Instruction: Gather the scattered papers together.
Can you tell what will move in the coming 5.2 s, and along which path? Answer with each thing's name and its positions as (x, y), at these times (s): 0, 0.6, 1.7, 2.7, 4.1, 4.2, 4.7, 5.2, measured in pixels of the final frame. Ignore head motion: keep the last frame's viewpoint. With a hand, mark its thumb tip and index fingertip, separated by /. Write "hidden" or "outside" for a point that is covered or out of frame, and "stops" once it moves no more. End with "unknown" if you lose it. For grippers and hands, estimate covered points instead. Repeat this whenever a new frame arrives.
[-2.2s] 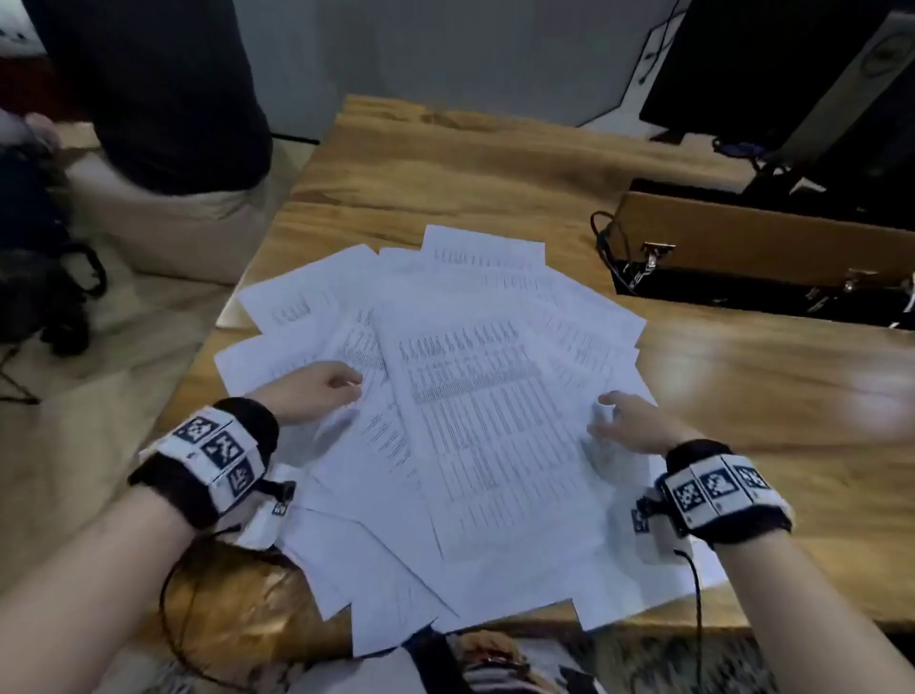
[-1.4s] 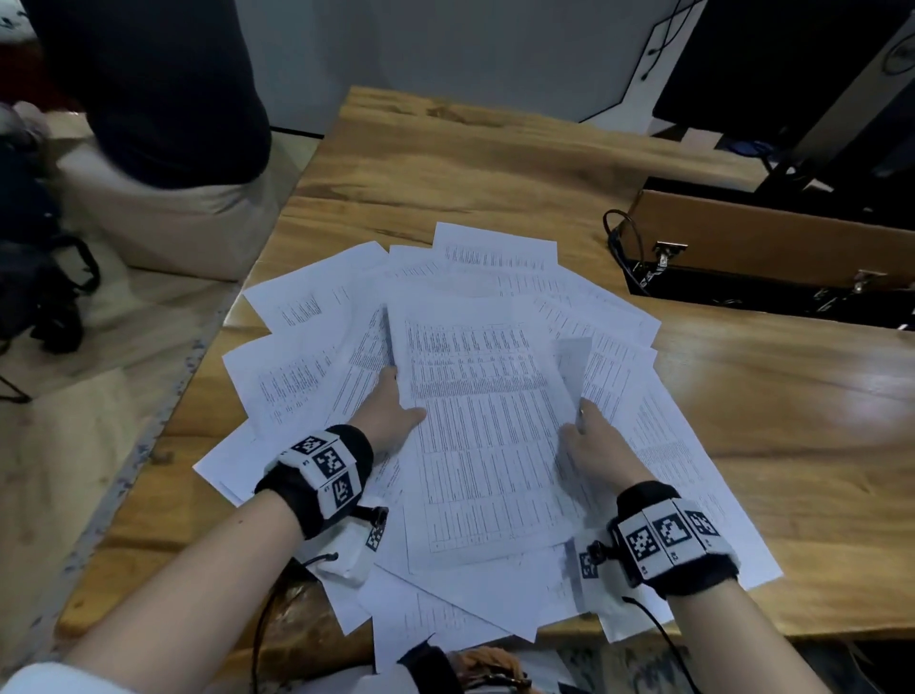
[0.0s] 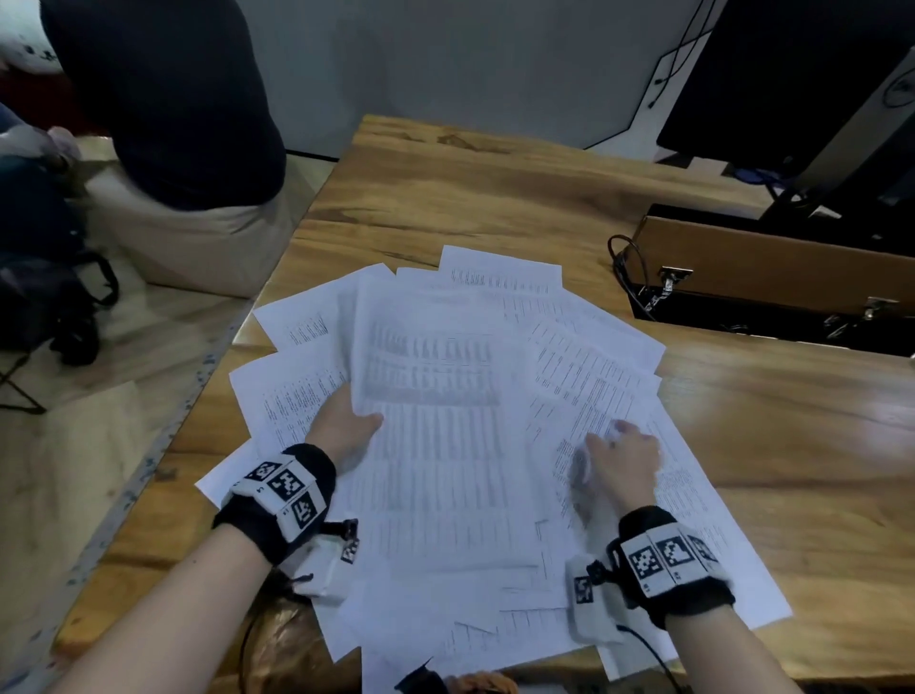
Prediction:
stack of printed white papers: (436, 429) (440, 449) (462, 462) (492, 439) (418, 416) (419, 411) (434, 408) (437, 393)
left hand: (380, 409)/(375, 385) (370, 405)/(378, 405) (403, 420)/(403, 409) (311, 413)/(267, 407) (350, 405)/(348, 393) (357, 407)/(356, 397) (368, 402)/(376, 395) (375, 384)/(377, 369)
right hand: (587, 431)/(611, 430) (583, 436)/(570, 439) (609, 377)/(569, 381) (568, 436)/(573, 424) (613, 458)/(666, 445) (607, 453)/(668, 445) (659, 402)/(666, 381) (616, 397)/(609, 370)

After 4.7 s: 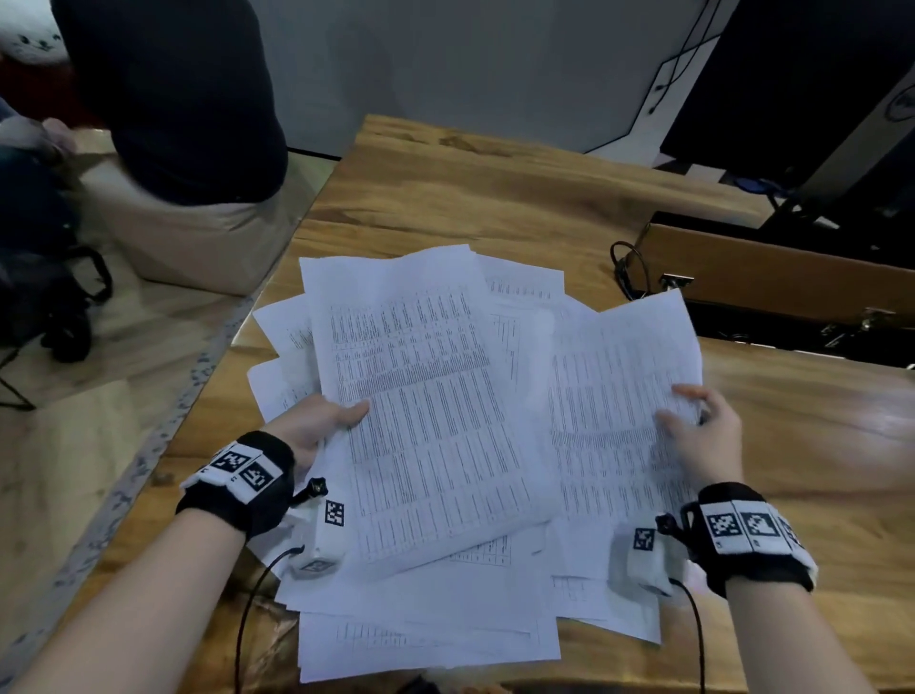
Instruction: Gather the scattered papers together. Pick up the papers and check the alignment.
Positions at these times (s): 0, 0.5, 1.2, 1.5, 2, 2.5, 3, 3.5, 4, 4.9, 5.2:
stack of printed white papers: (436, 415) (440, 399) (475, 440) (481, 441) (498, 397) (473, 402) (473, 373) (473, 398) (516, 212) (540, 273) (533, 293)
left hand: (370, 408)/(377, 400) (377, 389)/(379, 374) (409, 401)/(399, 389) (437, 399)/(424, 385) (352, 404)/(322, 378) (386, 403)/(388, 399) (395, 416)/(389, 390) (408, 413)/(401, 384) (440, 272)/(419, 246) (469, 68)/(456, 78) (479, 214)/(403, 153)
right hand: (663, 412)/(669, 390) (620, 406)/(613, 379) (580, 458)/(573, 465) (555, 405)/(548, 427) (557, 407)/(571, 400) (528, 425)/(540, 406) (537, 410)/(563, 400) (534, 433)/(524, 409) (596, 291)/(621, 259) (665, 203)/(678, 170) (586, 303)/(595, 269)

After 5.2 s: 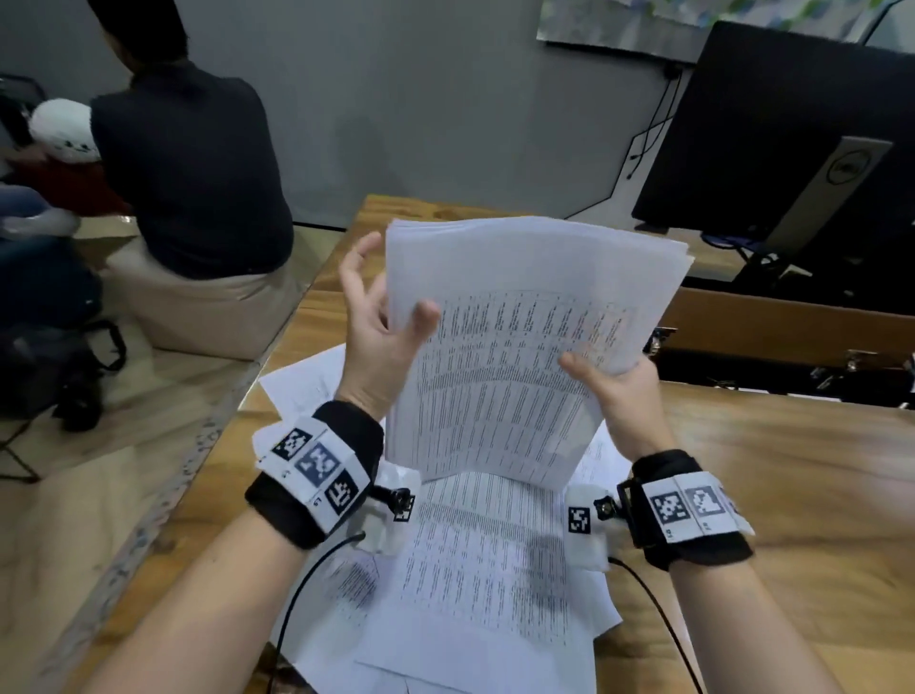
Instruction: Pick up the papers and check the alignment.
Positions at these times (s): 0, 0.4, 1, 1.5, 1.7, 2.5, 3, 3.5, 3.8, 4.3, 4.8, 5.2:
stack of printed white papers: (508, 355) (530, 353) (491, 510) (512, 420) (479, 449) (458, 491) (454, 478) (431, 445) (451, 496) (457, 491) (456, 489) (466, 365)
left hand: (446, 297)/(389, 244) (413, 356)/(407, 344) (348, 476)/(334, 479) (352, 450)/(345, 439) (353, 460)/(338, 444) (381, 447)/(369, 460) (385, 437)/(401, 449) (362, 461)/(371, 461) (388, 461)/(393, 437) (402, 460)/(396, 423) (406, 462)/(404, 429) (398, 387)/(397, 356)
right hand: (559, 361)/(566, 330) (563, 391)/(568, 373) (540, 507)/(544, 499) (556, 430)/(562, 414) (531, 447)/(537, 436) (517, 470)/(511, 465) (508, 469)/(501, 460) (566, 466)/(587, 482) (548, 461)/(536, 457) (522, 459)/(529, 452) (507, 464)/(511, 444) (534, 386)/(545, 363)

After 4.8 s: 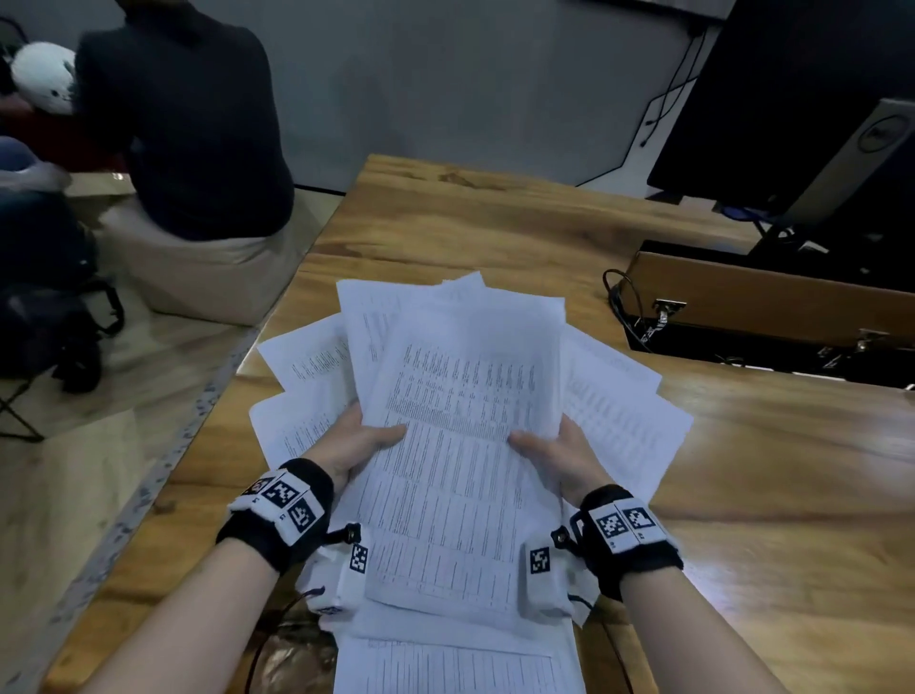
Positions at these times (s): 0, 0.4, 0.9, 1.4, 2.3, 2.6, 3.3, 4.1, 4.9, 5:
stack of printed white papers: (457, 458) (471, 332) (500, 235) (530, 231) (511, 227) (506, 289) (500, 281) (521, 271) (506, 286) (507, 290)
left hand: (407, 430)/(406, 397) (400, 353)/(399, 322) (435, 278)/(404, 241) (461, 291)/(458, 231) (417, 98)/(385, 75) (431, 148)/(403, 133) (425, 279)/(412, 250) (382, 147)/(387, 155) (425, 305)/(396, 272) (422, 311)/(398, 277)
right hand: (510, 435)/(514, 415) (541, 356)/(553, 332) (574, 312)/(589, 275) (597, 310)/(590, 267) (580, 285)/(593, 243) (580, 283)/(606, 247) (562, 295)/(586, 278) (585, 298)/(604, 275) (554, 334)/(568, 310) (551, 336)/(565, 312)

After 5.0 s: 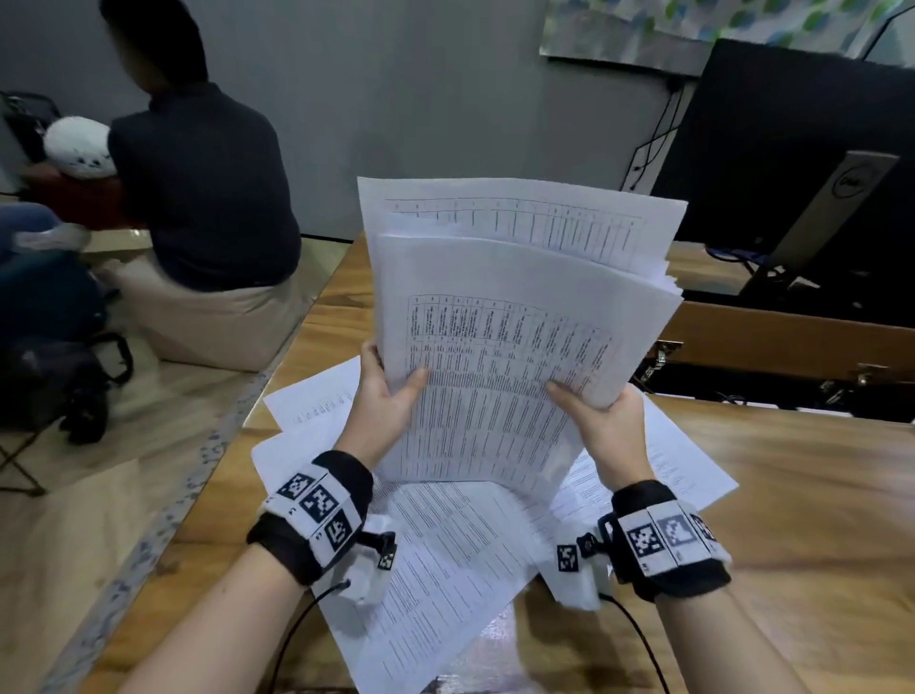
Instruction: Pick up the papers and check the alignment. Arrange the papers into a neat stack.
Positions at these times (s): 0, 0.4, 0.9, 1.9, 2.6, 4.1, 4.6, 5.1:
stack of printed white papers: (503, 343) (502, 336) (562, 455) (487, 494) (471, 491) (517, 293) (532, 363) (548, 368)
left hand: (423, 366)/(399, 334) (424, 393)/(420, 368) (370, 479)/(328, 450) (368, 473)/(341, 422) (351, 449)/(344, 444) (417, 357)/(381, 316) (478, 312)/(431, 245) (510, 270)/(472, 222)
right hand: (547, 386)/(561, 362) (539, 390)/(548, 372) (611, 465)/(617, 466) (552, 469)/(556, 456) (532, 465)/(533, 457) (579, 380)/(596, 346) (618, 321)/(641, 273) (635, 325)/(655, 281)

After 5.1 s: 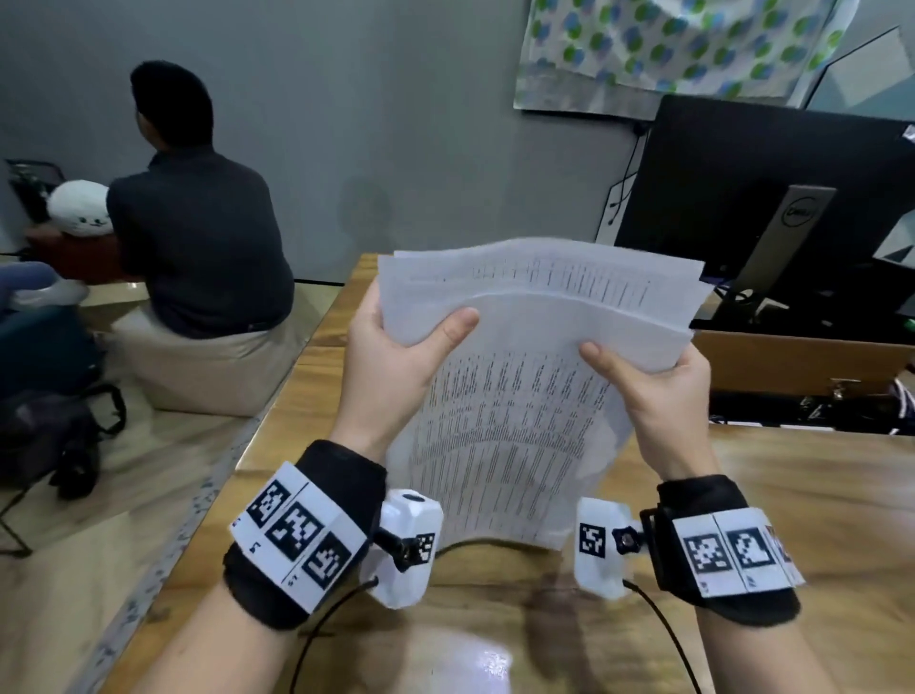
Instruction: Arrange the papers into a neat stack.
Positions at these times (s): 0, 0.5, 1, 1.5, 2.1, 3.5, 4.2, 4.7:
stack of printed white papers: (515, 393) (502, 421) (504, 427) (499, 430) (436, 364) (473, 464) (472, 471) (477, 464)
left hand: (472, 307)/(438, 268) (423, 288)/(409, 300) (456, 391)/(428, 347) (460, 416)/(434, 378) (380, 370)/(376, 358) (387, 419)/(390, 399) (376, 425)/(369, 390) (375, 415)/(367, 408)
right hand: (590, 350)/(608, 311) (638, 278)/(637, 299) (622, 339)/(623, 321) (550, 423)/(557, 394) (583, 427)/(575, 413) (587, 411)/(587, 415) (594, 417)/(594, 421) (589, 435)/(600, 421)

